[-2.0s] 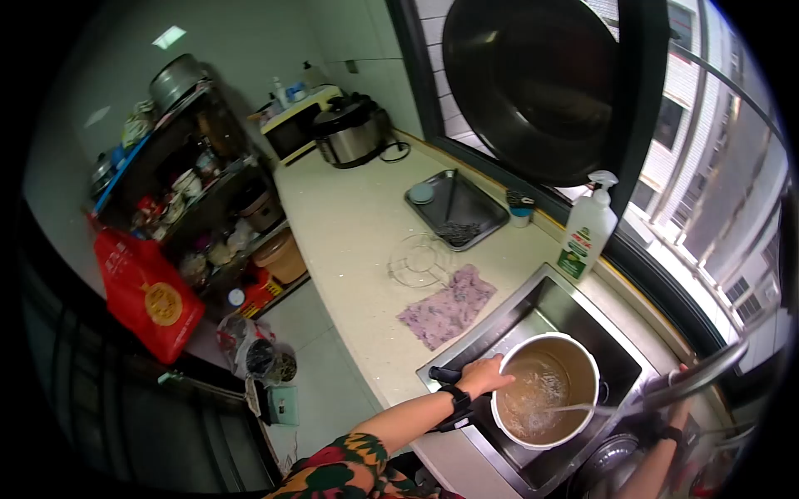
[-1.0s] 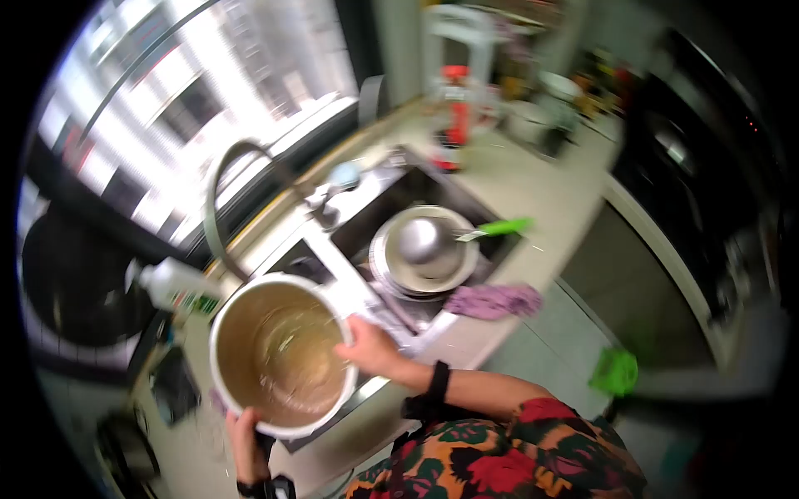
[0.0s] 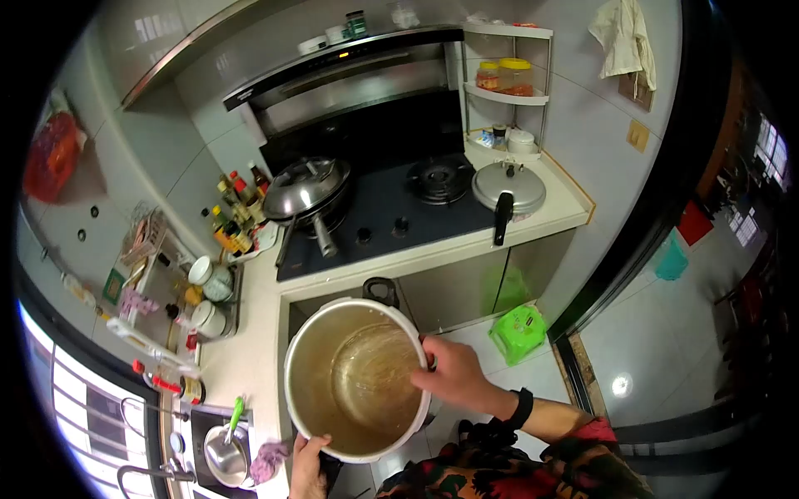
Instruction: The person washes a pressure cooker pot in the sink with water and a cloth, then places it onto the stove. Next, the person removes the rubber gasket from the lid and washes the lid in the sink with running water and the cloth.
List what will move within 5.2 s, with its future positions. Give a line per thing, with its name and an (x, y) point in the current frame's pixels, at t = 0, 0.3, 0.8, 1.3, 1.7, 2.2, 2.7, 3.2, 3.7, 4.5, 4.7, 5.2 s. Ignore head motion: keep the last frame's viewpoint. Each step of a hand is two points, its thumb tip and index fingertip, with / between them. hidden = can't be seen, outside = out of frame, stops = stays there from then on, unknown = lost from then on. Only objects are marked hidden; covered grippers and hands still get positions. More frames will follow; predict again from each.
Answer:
pressure cooker pot: (357, 379) (414, 262) (427, 160) (428, 147) stops
pressure cooker lid with black handle: (508, 188) (508, 188) (508, 188) (508, 188) (508, 188) (508, 188) (508, 188) (508, 188) (508, 188) (508, 188) (509, 190) (516, 172)
small black pressure valve weight: (509, 171) (509, 171) (509, 171) (509, 171) (509, 171) (509, 171) (509, 171) (509, 171) (509, 171) (509, 171) (509, 171) (527, 160)
left hand: (326, 437)/(324, 419) (382, 313)/(368, 291) (405, 184)/(388, 170) (422, 153)/(403, 149) (430, 154)/(411, 153) (402, 214)/(401, 216) (384, 274)/(389, 274) (479, 288)/(475, 286) (517, 298)/(512, 297) (434, 309)/(432, 307) (426, 301)/(424, 301) (471, 239)/(472, 240)
right hand: (417, 372)/(419, 355) (475, 232)/(483, 229) (470, 138)/(480, 137) (463, 129)/(469, 129) (460, 124)/(464, 126) (532, 172)/(535, 168) (587, 219)/(591, 215) (639, 283)/(639, 279) (646, 296)/(646, 291) (496, 248)/(502, 238) (490, 237)/(501, 233) (525, 211)/(527, 215)

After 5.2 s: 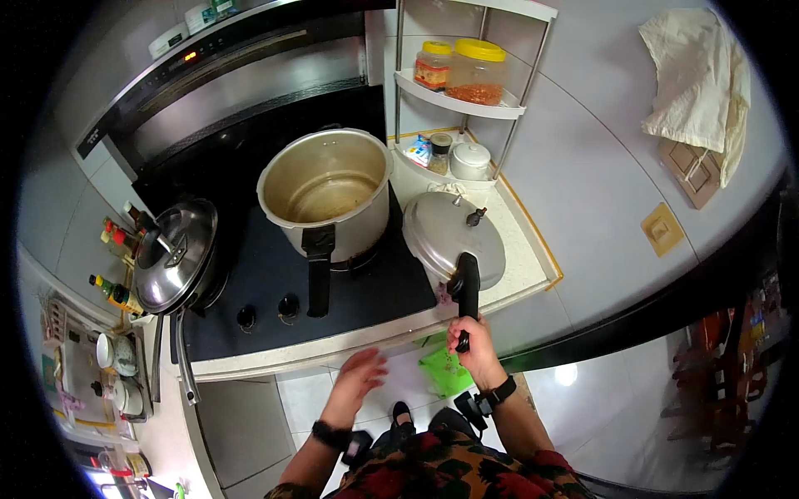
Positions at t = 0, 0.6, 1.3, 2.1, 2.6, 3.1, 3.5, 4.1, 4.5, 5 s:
pressure cooker lid with black handle: (454, 241) (470, 233) (455, 214) (485, 225) (479, 232) (477, 230) (477, 233) (475, 233) (476, 231) (478, 240)
small black pressure valve weight: (474, 217) (498, 217) (491, 223) hidden hidden hidden hidden hidden hidden hidden
small metal tool with dark handle: hidden hidden hidden hidden hidden hidden outside outside (481, 215) (465, 265)
left hand: (373, 361)/(377, 350) (484, 281)/(488, 279) (482, 289)/(465, 267) (469, 292)/(466, 269) (452, 280)/(453, 262) (438, 289)/(451, 267) (443, 277)/(453, 262) (442, 286)/(450, 261) (441, 285)/(431, 245) (441, 292)/(427, 257)
right hand: (458, 319)/(461, 323) (474, 326)/(474, 322) (508, 211)/(503, 215) (578, 151)/(576, 150) (463, 1)/outside (464, 5)/outside outside outside (497, 220)/(490, 215) (474, 269)/(471, 262)

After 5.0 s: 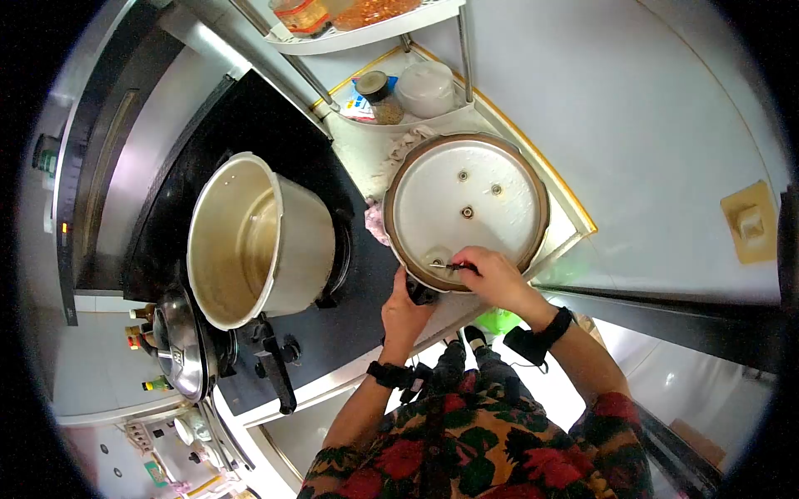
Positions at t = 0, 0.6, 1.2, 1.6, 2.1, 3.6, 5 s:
pressure cooker lid with black handle: (466, 212) (461, 229) (451, 227) (453, 228) (466, 241) stops
brown rubber gasket ring: (466, 212) (461, 228) (452, 221) (457, 221) (473, 230) (471, 235) (470, 227)
small metal tool with dark handle: (451, 266) (419, 289) (441, 265) (424, 286) (419, 286) hidden hidden
left hand: (435, 296)/(405, 260) (418, 309)/(391, 276) (414, 312)/(386, 274) (418, 305)/(397, 277) (421, 310)/(403, 281) (417, 315)/(402, 292) (419, 319)/(404, 295)
right hand: (464, 269)/(459, 259) (426, 299)/(435, 295) (446, 268)/(452, 263) (435, 289)/(435, 282) (431, 285)/(431, 280) (424, 286)/(428, 281) (435, 286)/(434, 279)

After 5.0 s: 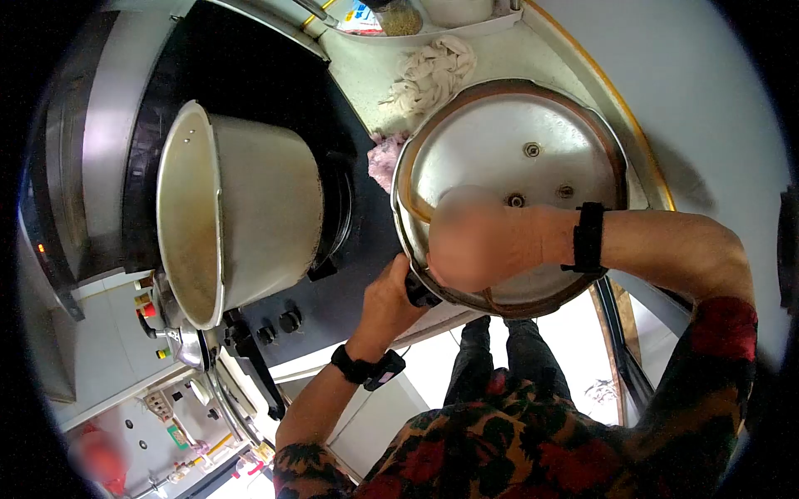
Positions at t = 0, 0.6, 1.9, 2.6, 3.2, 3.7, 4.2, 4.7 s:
pressure cooker lid with black handle: (509, 193) (506, 197) (508, 196) (507, 186) (509, 190) (504, 196) (494, 214) (487, 203)
small metal tool with dark handle: hidden (424, 267) (422, 267) (431, 261) (460, 243) (450, 269) hidden hidden
left hand: (434, 295)/(414, 266) (436, 297)/(412, 259) (422, 306)/(413, 267) (429, 291)/(413, 260) (437, 284)/(413, 258) (436, 282)/(414, 262) (430, 302)/(404, 246) (431, 298)/(398, 240)
right hand: (453, 267)/(453, 257) (452, 266)/(455, 258) (457, 271)/(451, 263) (450, 265)/(459, 255) (465, 251)/(470, 236) (458, 281)/(456, 264) unknown

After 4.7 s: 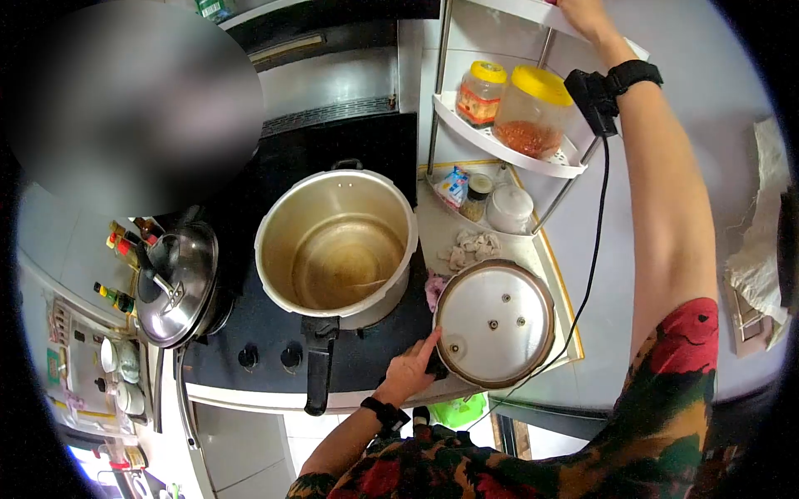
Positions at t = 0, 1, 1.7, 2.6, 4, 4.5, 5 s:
pressure cooker lid with black handle: (493, 324) (445, 396) outside outside stops
brown rubber gasket ring: (493, 324) (453, 385) outside hidden outside stops
left hand: (434, 374)/(439, 329) (396, 430)/(388, 417) outside unknown
right hand: outside (549, 443)/(555, 425) unknown

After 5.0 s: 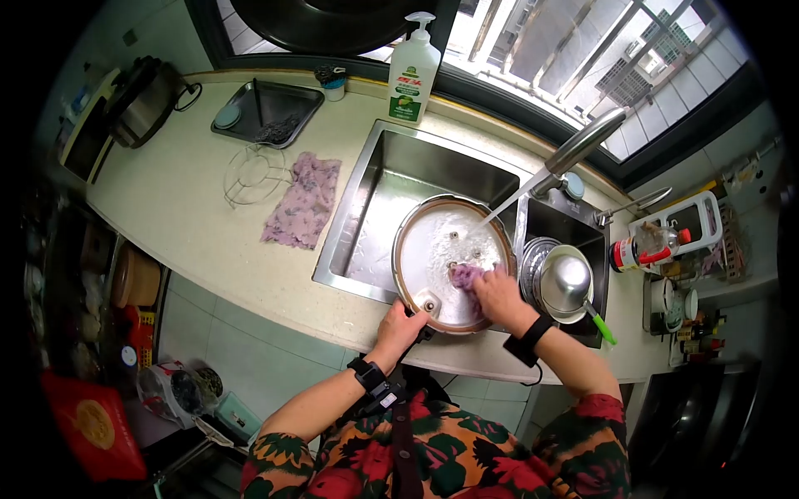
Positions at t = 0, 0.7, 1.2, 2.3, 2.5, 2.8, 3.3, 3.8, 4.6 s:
pressure cooker lid with black handle: (453, 264) (433, 255) (429, 229) (417, 224) stops
brown rubber gasket ring: (453, 264) (433, 255) (429, 229) (417, 224) stops
crumpled purple dishcloth: (467, 277) (481, 246) (464, 236) (464, 244) (442, 257) (461, 250) (481, 261) (461, 262) (507, 277)
left hand: (426, 310)/(417, 302) (430, 284)/(431, 287) (436, 250)/(438, 256) (463, 231)/(468, 231) (445, 242)/(449, 241) (459, 241)/(461, 235) (504, 269)/(499, 264) (475, 267)/(469, 265) (476, 262)/(462, 255)
right hand: (484, 290)/(481, 284) (499, 236)/(505, 237) (485, 222)/(484, 222) (559, 173)/(559, 173) (570, 152)/(558, 152) (568, 170)/(561, 171) (485, 247)/(477, 239) (461, 229)/(452, 232) (523, 275)/(524, 272)

